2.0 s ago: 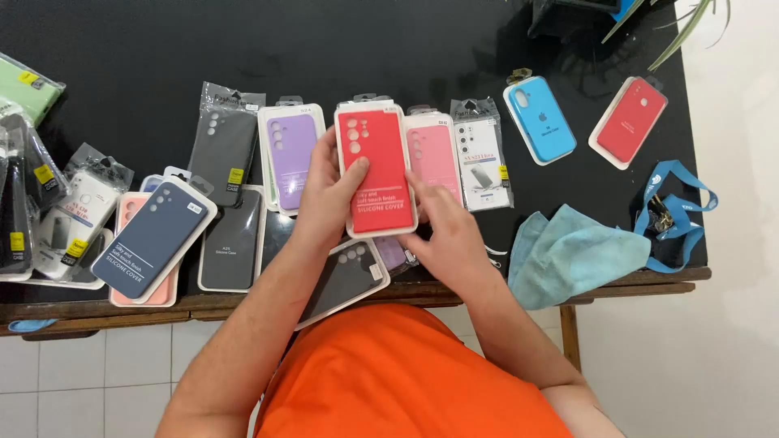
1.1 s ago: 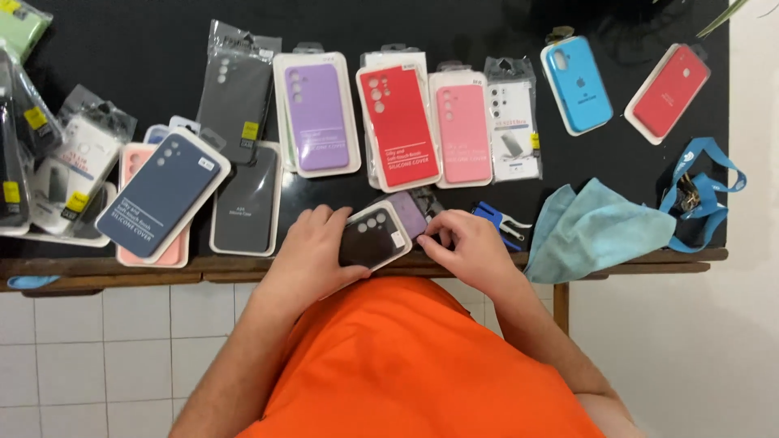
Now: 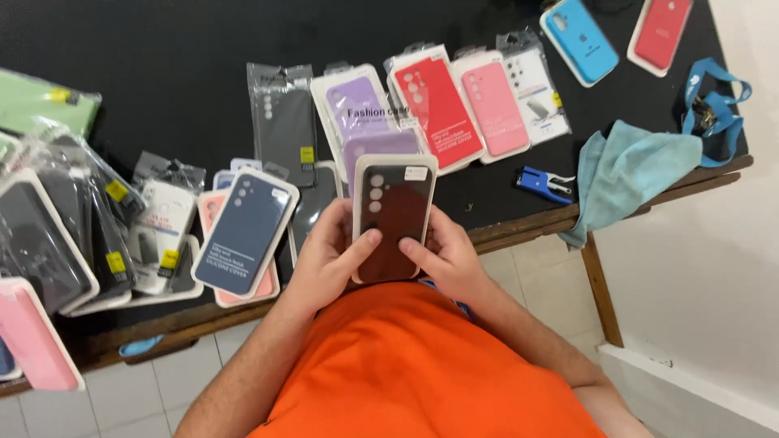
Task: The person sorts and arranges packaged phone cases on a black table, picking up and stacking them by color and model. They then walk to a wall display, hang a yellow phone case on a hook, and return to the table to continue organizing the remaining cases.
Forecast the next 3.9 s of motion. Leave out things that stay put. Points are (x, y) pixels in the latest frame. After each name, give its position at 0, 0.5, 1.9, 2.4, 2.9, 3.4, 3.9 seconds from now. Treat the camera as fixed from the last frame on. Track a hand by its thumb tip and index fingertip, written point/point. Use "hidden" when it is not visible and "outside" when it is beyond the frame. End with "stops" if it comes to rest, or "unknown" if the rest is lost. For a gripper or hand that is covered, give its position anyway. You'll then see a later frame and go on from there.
black case in white package with sticker: (393, 219) (439, 179) (610, 130) (581, 100) (551, 95) (543, 95) (543, 95)
lilac case in clear plastic bag: (381, 144) (313, 162) (334, 182) (420, 192) (442, 192) (452, 192) (536, 149)
left hand: (375, 229)/(371, 214) (306, 191)/(308, 191) (329, 209)/(317, 186) (420, 217)/(407, 195) (439, 216)/(433, 203) (448, 213)/(445, 203) (545, 163)/(541, 163)
right hand: (402, 240)/(399, 212) (452, 202)/(457, 179) (616, 152)/(641, 117) (592, 112)/(597, 75) (555, 149)/(566, 86) (558, 129)/(559, 85) (569, 159)/(553, 142)

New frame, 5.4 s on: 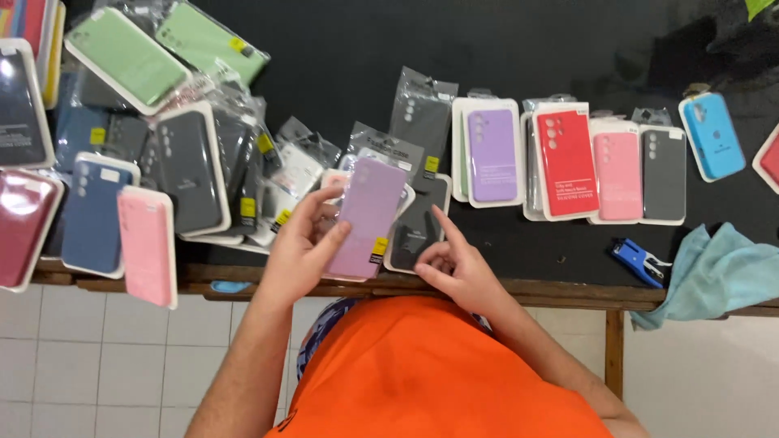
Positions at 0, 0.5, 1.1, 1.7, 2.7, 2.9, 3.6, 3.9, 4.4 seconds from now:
lilac case in clear plastic bag: (366, 217) (358, 206) (337, 207) stops
pink case in white package: (148, 246) (148, 246) (148, 246) (130, 238) (150, 224) (167, 224) stops
navy case in white package with sticker: (97, 214) (97, 214) (97, 214) (97, 214) (97, 214) (97, 214) (108, 197) (110, 197) (99, 195)
left hand: (350, 228)/(343, 192) (336, 242)/(333, 203) (250, 288)/(224, 228) (94, 270)/(91, 225) (91, 278)/(93, 235) (79, 270)/(76, 228) (126, 280)/(102, 217) (130, 278)/(98, 216) (108, 250)/(74, 201)
right hand: (420, 270)/(434, 207) (417, 218)/(418, 172) (374, 232)/(369, 214) (147, 265)/(140, 246) (152, 274)/(147, 252) (158, 275)/(155, 253) (151, 285)/(151, 253) (153, 281)/(161, 260) (154, 280)/(176, 275)

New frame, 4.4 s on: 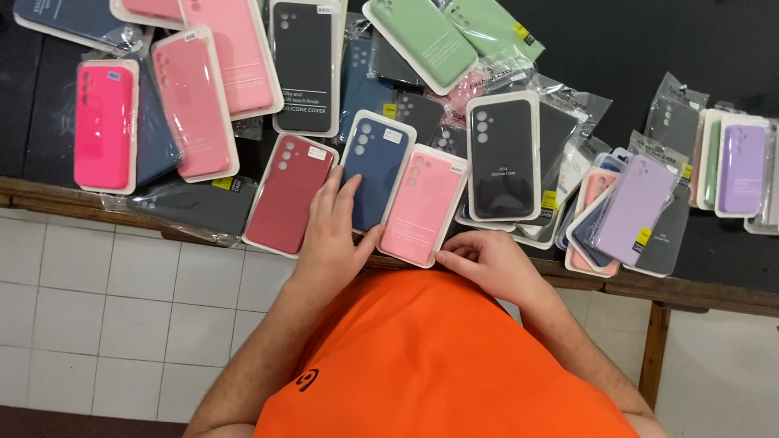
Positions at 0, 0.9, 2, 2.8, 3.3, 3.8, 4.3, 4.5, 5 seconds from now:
pink case in white package: (422, 206) (431, 205) (316, 179) (318, 181) (330, 179) (336, 181) (376, 183) (455, 202) (772, 318)
navy case in white package with sticker: (374, 170) (375, 174) hidden hidden hidden hidden hidden (374, 180) (594, 273)
black A54 case in white package: (504, 156) (504, 156) (504, 156) (516, 142) (648, 141) (600, 165) (591, 177) stops
left hand: (379, 226)/(358, 175) (385, 223)/(360, 184) (317, 213)/(298, 176) (323, 214)/(295, 166) (330, 209)/(305, 167) (333, 218)/(308, 167) (365, 218)/(342, 177) (424, 239)/(402, 189) (630, 304)/(617, 267)
right hand: (439, 260)/(439, 255) (433, 250)/(436, 239) (482, 222)/(489, 217) (531, 184)/(573, 142) (663, 184)/(705, 164) (600, 193)/(637, 181) (625, 208)/(641, 207) (594, 243)/(599, 238) (638, 333)/(649, 303)

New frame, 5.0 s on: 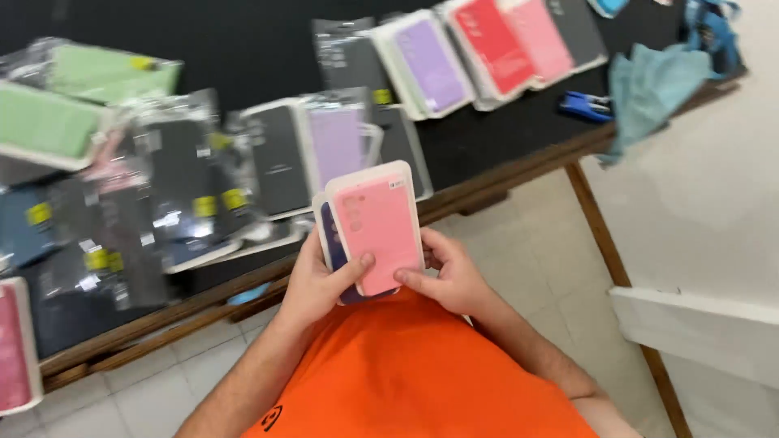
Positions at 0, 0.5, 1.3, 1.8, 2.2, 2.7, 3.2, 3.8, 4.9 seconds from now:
pink case in white package: (377, 229) (568, 165) (660, 40) (634, 7) (585, 27) (560, 22) stops
navy case in white package with sticker: (332, 243) (473, 188) (462, 109) (495, 117) (495, 113) (575, 73) (596, 60) (598, 42) (579, 14)
left hand: (370, 254)/(356, 223) (470, 184)/(462, 172) (462, 113)/(441, 93) (497, 111)/(466, 100) (496, 110)/(465, 99) (568, 74)/(549, 63) (581, 67)/(575, 48) (599, 69)/(574, 55) (563, 137)/(549, 118)
right hand: (390, 276)/(392, 241) (562, 212)/(569, 191) (648, 86)/(651, 73) (637, 43)/(643, 8) (598, 65)/(601, 16) (598, 45)/(594, 8) (609, 78)/(614, 76) (616, 45)/(615, 48) (577, 114)/(580, 109)

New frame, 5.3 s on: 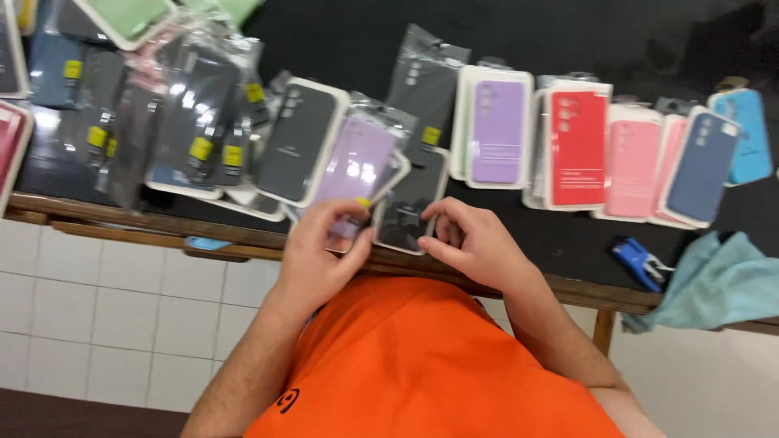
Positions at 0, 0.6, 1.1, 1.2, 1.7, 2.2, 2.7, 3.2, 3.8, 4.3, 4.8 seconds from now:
lilac case in clear plastic bag: (357, 164) (358, 171) (435, 170) (443, 172) (460, 173) (467, 170) (414, 142) (269, 141) (129, 138) hidden hidden
black A54 case in white package: (299, 140) (311, 139) (407, 184) (416, 191) (431, 187) (436, 184) (390, 165) (268, 180) (128, 175) (208, 169) (204, 125)
clear case with white insert in plastic bag: hidden (232, 113) (232, 113) (232, 113) (253, 135) (143, 23) (115, 92) (178, 189) (51, 176) (209, 196) (212, 149)
black S24 Plus case in white package: (253, 201) (253, 201) (253, 201) (253, 201) (253, 201) (253, 201) (253, 201) (250, 191) (245, 178) (395, 186) (433, 151)
black case in clear plastic bag: (195, 112) (195, 112) (195, 112) (195, 112) (153, 84) (61, 54) stops
left hand: (373, 235)/(366, 214) (318, 207)/(310, 156) (329, 222)/(333, 173) (312, 204)/(307, 157) (288, 190)/(263, 127) (222, 106)/(175, 34) (207, 161)/(139, 82) (230, 208)/(224, 152) (92, 200)/(104, 153) (250, 224)/(223, 153) (243, 174)/(219, 118)
right hand: (427, 244)/(426, 221) (374, 197)/(400, 165) (412, 206)/(467, 153) (426, 210)/(473, 155) (441, 212)/(487, 148) (451, 206)/(494, 149) (406, 187)/(435, 118) (266, 208)/(278, 126) (274, 224)/(268, 144) (425, 238)/(436, 164) (467, 206)/(467, 151)

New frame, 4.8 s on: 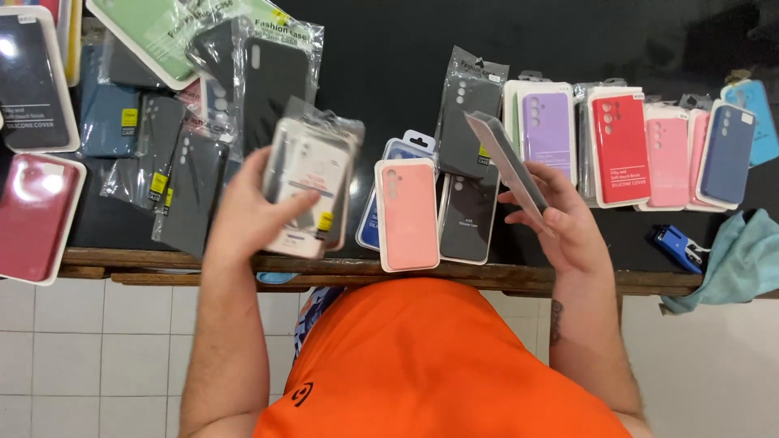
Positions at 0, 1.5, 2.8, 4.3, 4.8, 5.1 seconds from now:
black A54 case in white package: (282, 164) (285, 131) (288, 144) stops
navy silicone cover with white lettering: hidden (254, 173) (254, 142) stops
clear case with white insert in plastic bag: (312, 189) (296, 162) (300, 183) stops
black S24 Plus case in white package: (506, 168) (577, 135) (567, 131) stops
peach case in white package: (408, 214) (408, 214) (369, 199) (375, 215) (385, 209) (400, 212)
royal blue silicone case in package: (376, 201) (376, 201) (412, 186) (414, 205) (474, 196) (490, 198)
left hand: (326, 208)/(287, 155) (328, 208)/(342, 177) (374, 222)/(350, 166) (359, 222)/(338, 178) (362, 216)/(371, 181) (399, 224)/(412, 201)
right hand: (548, 216)/(526, 163) (566, 169)/(605, 134) (391, 271)/(397, 196) (438, 244)/(466, 176) (491, 228)/(509, 184) (506, 234)/(525, 190)

